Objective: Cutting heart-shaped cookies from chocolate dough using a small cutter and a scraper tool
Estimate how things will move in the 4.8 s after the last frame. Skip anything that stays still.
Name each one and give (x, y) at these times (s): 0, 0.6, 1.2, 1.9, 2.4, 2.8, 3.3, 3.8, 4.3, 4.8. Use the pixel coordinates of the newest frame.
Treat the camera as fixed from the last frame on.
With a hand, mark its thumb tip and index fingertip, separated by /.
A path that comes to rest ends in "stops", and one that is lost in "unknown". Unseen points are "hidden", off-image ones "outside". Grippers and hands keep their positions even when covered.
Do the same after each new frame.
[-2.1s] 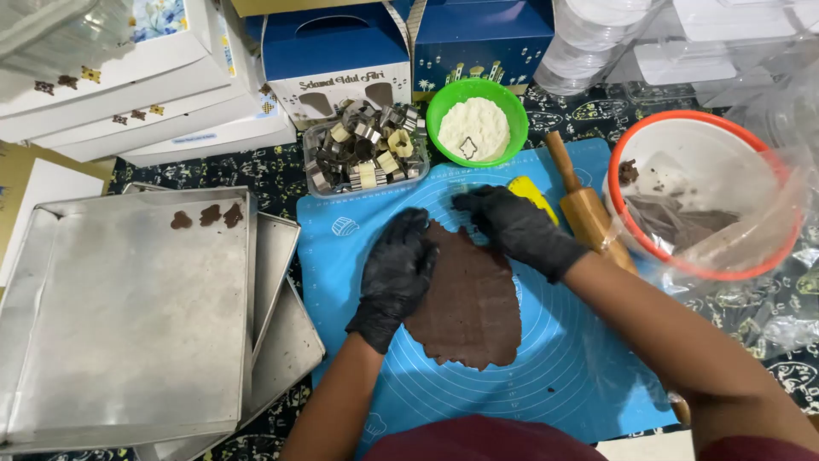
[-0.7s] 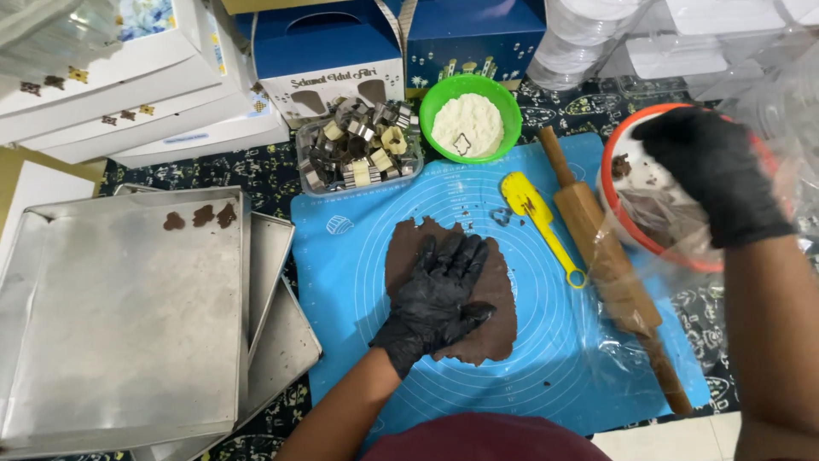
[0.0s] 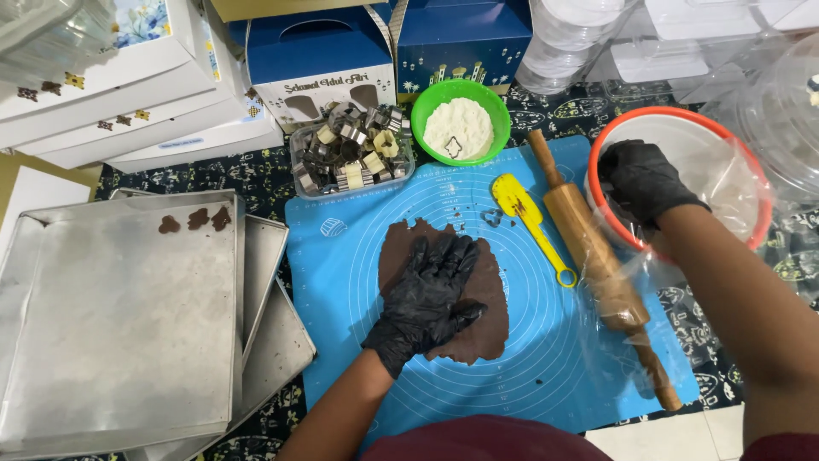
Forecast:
small rounded metal cookie cutter: (491, 216) (491, 216) (488, 220) (408, 240) (399, 240) (401, 239) (401, 236) (402, 235) (396, 232) (392, 231)
left hand: (480, 306)/(473, 248) (458, 272)/(432, 219) (496, 336)/(479, 262) (488, 332)/(480, 287) (472, 321)/(477, 306) (402, 261)/(374, 224) (404, 251)/(385, 233) (395, 242)/(378, 227) (393, 245)/(360, 217) (392, 247)/(366, 209)
right hand: (610, 173)/(606, 168) (644, 113)/(643, 88) (494, 216)/(481, 200) (416, 249)/(398, 235) (401, 242)/(394, 218) (406, 240)/(414, 216) (406, 248)/(409, 225) (404, 244)/(406, 221) (414, 240)/(404, 212) (411, 247)/(395, 216)

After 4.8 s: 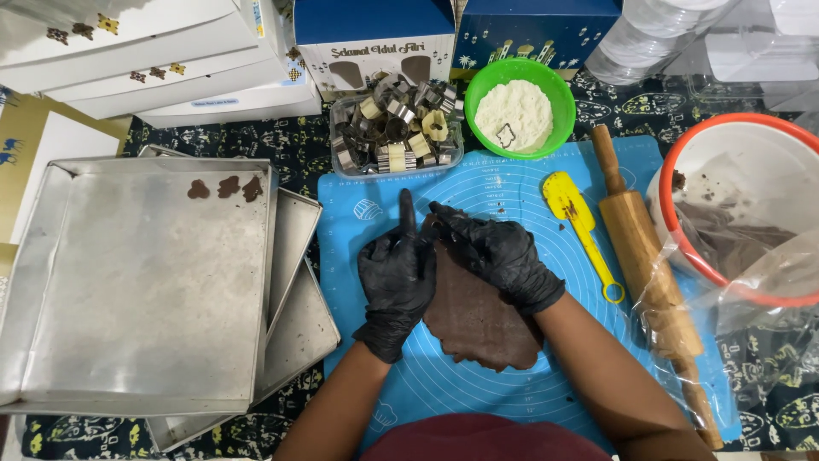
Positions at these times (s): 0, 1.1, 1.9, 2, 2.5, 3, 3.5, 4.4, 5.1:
small rounded metal cookie cutter: (433, 227) (437, 230) (437, 228) (437, 227) (436, 226) (451, 213) (471, 212) (509, 209) (509, 209)
left hand: (430, 243)/(408, 200) (429, 245)/(377, 202) (415, 252)/(369, 204) (416, 251)/(370, 203) (432, 239)/(412, 233) (426, 241)/(402, 220) (419, 246)/(379, 203) (424, 242)/(403, 212) (428, 245)/(423, 226)
right hand: (453, 248)/(439, 212) (458, 237)/(454, 207) (432, 234)/(428, 215) (427, 240)/(429, 201) (434, 235)/(437, 204) (468, 211)/(454, 200) (506, 208)/(513, 185) (514, 203)/(514, 180) (508, 118)/(511, 116)

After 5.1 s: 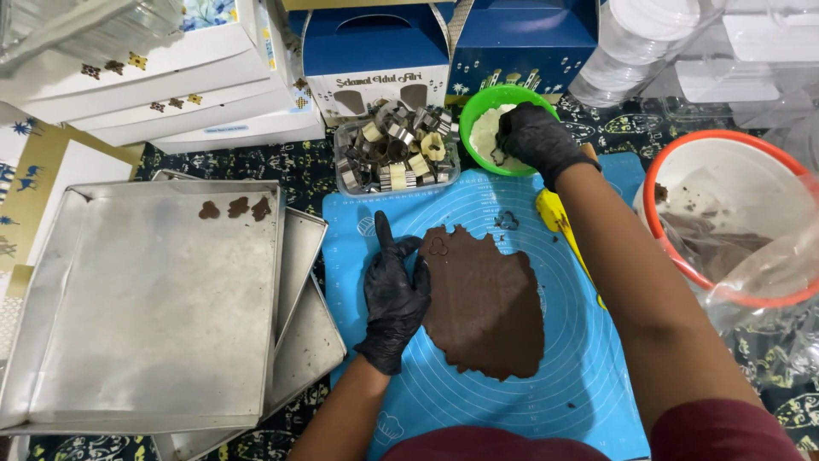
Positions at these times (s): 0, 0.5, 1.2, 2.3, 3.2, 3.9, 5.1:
small pointed metal cookie cutter: (499, 155) (500, 152) (497, 153) (457, 245) stops
left hand: (431, 255)/(425, 237) (430, 248)/(415, 238) (433, 249)/(422, 235) (432, 254)/(423, 235) (426, 258)/(386, 221) (428, 259)/(398, 226) (435, 255)/(415, 230)
right hand: (501, 137)/(504, 135) (491, 152)/(501, 140) (489, 157)/(493, 137) (461, 234)/(466, 212) (450, 269)/(464, 202) (451, 273)/(465, 207) (453, 260)/(472, 196)

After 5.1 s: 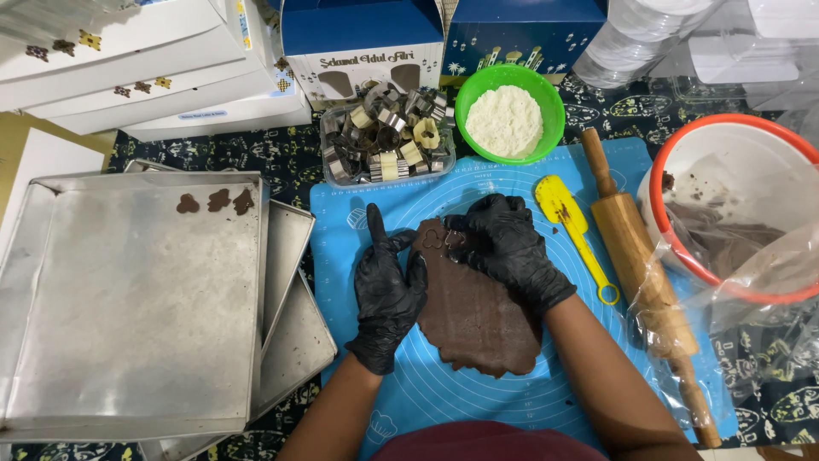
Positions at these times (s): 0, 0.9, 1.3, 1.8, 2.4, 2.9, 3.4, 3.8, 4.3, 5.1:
small rounded metal cookie cutter: hidden hidden (528, 129) (510, 142) (513, 138) (504, 146) stops
small pointed metal cookie cutter: (454, 241) (453, 239) (453, 239) (453, 239) (453, 239) (453, 239) (453, 240) (452, 239) (456, 234) (498, 222)
left hand: (427, 253)/(406, 226) (427, 249)/(408, 222) (428, 253)/(414, 226) (428, 251)/(412, 228) (429, 248)/(405, 222) (429, 248)/(397, 218) (418, 255)/(370, 213) (418, 255)/(369, 214) (420, 256)/(371, 215) (432, 251)/(408, 223)
right hand: (447, 257)/(467, 189) (507, 220)/(514, 178) (512, 139)/(520, 109) (531, 153)/(526, 130) (528, 132)/(524, 126) (514, 177)/(518, 151) (465, 249)/(471, 213) (449, 260)/(453, 217) (459, 253)/(456, 207) (520, 164)/(540, 142)

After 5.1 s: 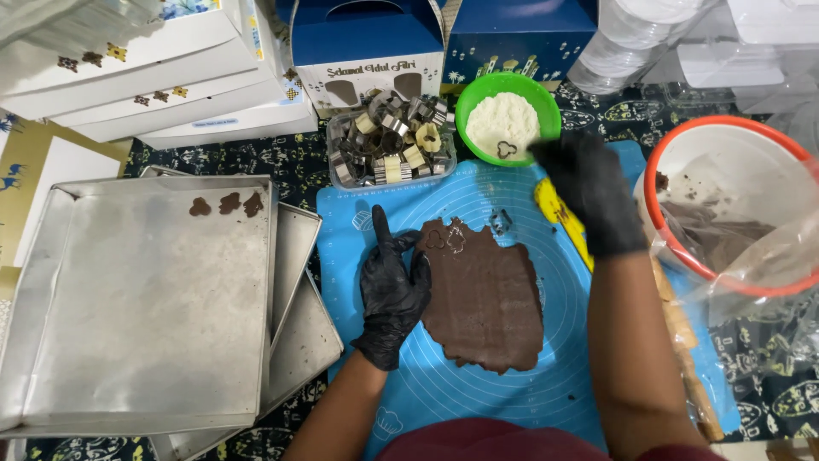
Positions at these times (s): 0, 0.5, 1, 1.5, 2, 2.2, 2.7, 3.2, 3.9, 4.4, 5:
small rounded metal cookie cutter: (505, 150) (505, 150) (507, 134) (509, 144) (487, 236) (483, 240) stops
left hand: (435, 251)/(412, 224) (433, 249)/(410, 225) (432, 246)/(402, 220) (433, 245)/(396, 215) (423, 252)/(378, 211) (424, 253)/(378, 212) (423, 254)/(377, 212) (425, 253)/(379, 214) (426, 254)/(379, 214) (424, 254)/(379, 213) (426, 254)/(390, 218)
right hand: (519, 167)/(538, 147) (507, 134)/(518, 126) (524, 129)/(532, 137) (505, 146)/(518, 134) (492, 231)/(501, 202) (495, 239)/(506, 203) (481, 261)/(475, 217) (479, 259)/(475, 219) (477, 254)/(474, 226) (480, 254)/(474, 224) (533, 223)/(541, 184)

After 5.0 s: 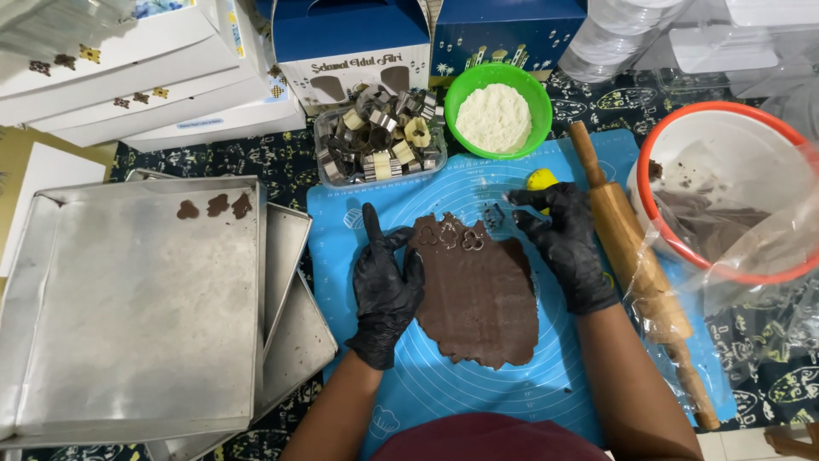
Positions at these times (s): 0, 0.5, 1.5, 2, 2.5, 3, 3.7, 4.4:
small rounded metal cookie cutter: (472, 241) (472, 241) (472, 241) (471, 237) (469, 236) (540, 142) (490, 130) (489, 127)
left hand: (415, 253)/(378, 217) (424, 249)/(397, 217) (467, 272)/(460, 221) (454, 274)/(423, 215) (443, 264)/(399, 211) (431, 257)/(380, 209) (429, 252)/(372, 210) (431, 252)/(372, 208)
right hand: (524, 218)/(531, 177) (482, 235)/(499, 200) (488, 237)/(498, 199) (481, 243)/(490, 217) (461, 244)/(468, 214) (540, 144)/(540, 133) (481, 132)/(490, 117) (480, 132)/(489, 116)

